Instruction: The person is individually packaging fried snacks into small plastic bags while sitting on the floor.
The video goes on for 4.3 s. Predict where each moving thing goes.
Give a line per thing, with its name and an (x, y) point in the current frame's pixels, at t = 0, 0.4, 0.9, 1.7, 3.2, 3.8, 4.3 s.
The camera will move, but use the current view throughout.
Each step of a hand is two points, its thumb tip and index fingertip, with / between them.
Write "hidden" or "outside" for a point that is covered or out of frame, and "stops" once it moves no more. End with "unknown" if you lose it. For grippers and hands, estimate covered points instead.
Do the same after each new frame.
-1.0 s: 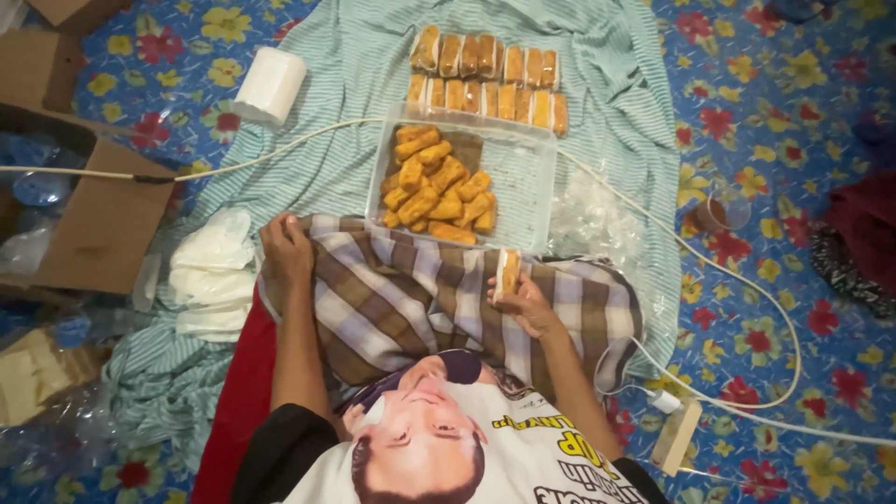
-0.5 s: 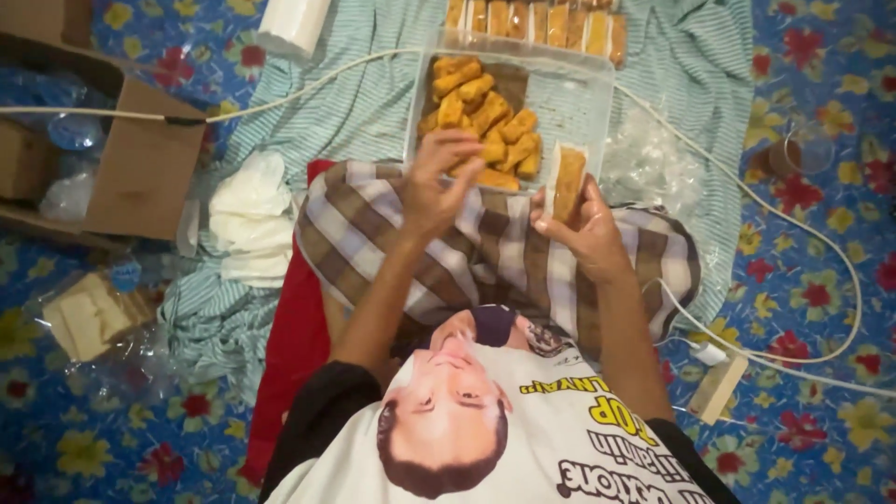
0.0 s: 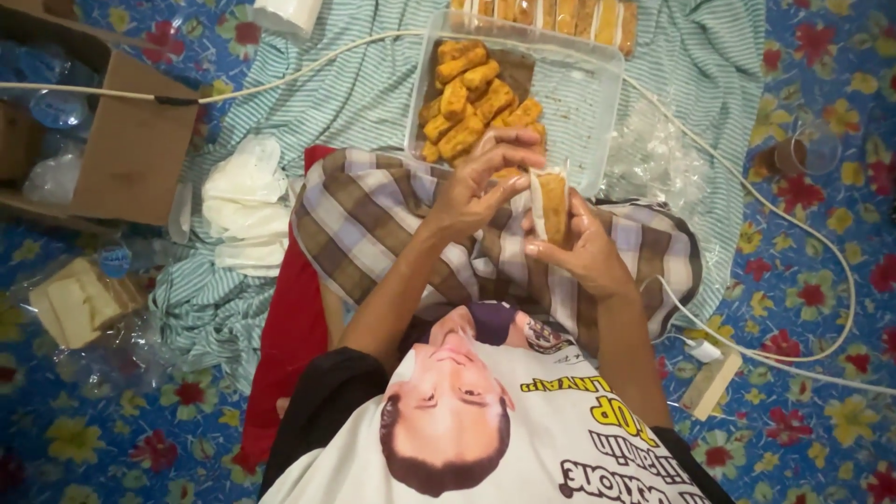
fried snack in clear plastic wrapper with white liner: (550, 206) (552, 206) (546, 206) (533, 231) (535, 211) (536, 221) (535, 227)
left hand: (530, 181)/(544, 160) (531, 181)/(553, 166) (523, 180)/(528, 179) (503, 184)/(522, 178) (515, 203)/(530, 181) (498, 194)/(505, 188) (506, 196)/(510, 196)
right hand: (522, 253)/(538, 198) (526, 246)/(537, 196) (525, 253)/(532, 195) (526, 265)/(526, 208) (519, 257)/(522, 200) (523, 263)/(525, 208) (524, 269)/(525, 212)

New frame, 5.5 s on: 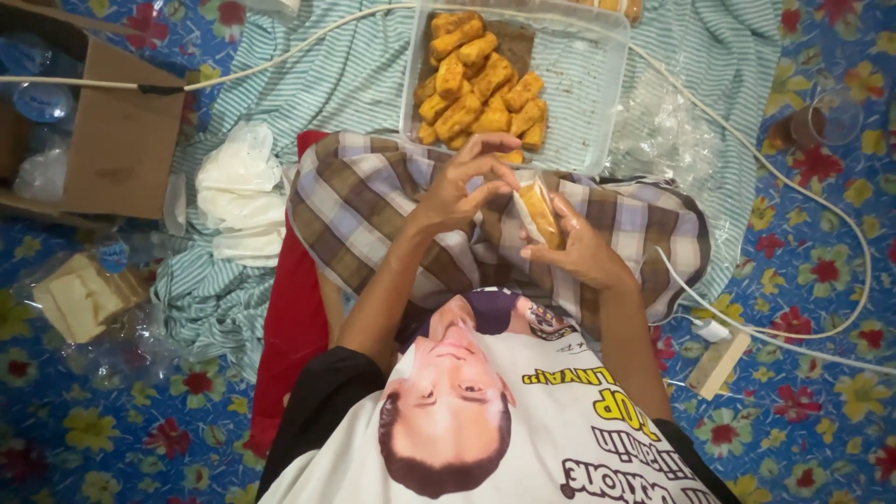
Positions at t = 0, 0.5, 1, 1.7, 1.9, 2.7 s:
fried snack in clear plastic wrapper with white liner: (538, 213) (535, 217) (539, 215) (570, 168) (562, 171) (528, 157)
left hand: (511, 188)/(518, 185) (500, 187)/(535, 187) (513, 188)/(523, 189) (541, 220)/(537, 183) (545, 224)/(539, 189) (514, 192)/(505, 160)
right hand: (522, 260)/(527, 201) (521, 262)/(526, 200) (524, 263)/(529, 202) (546, 185)/(573, 155) (533, 188)/(564, 157) (518, 183)/(527, 152)

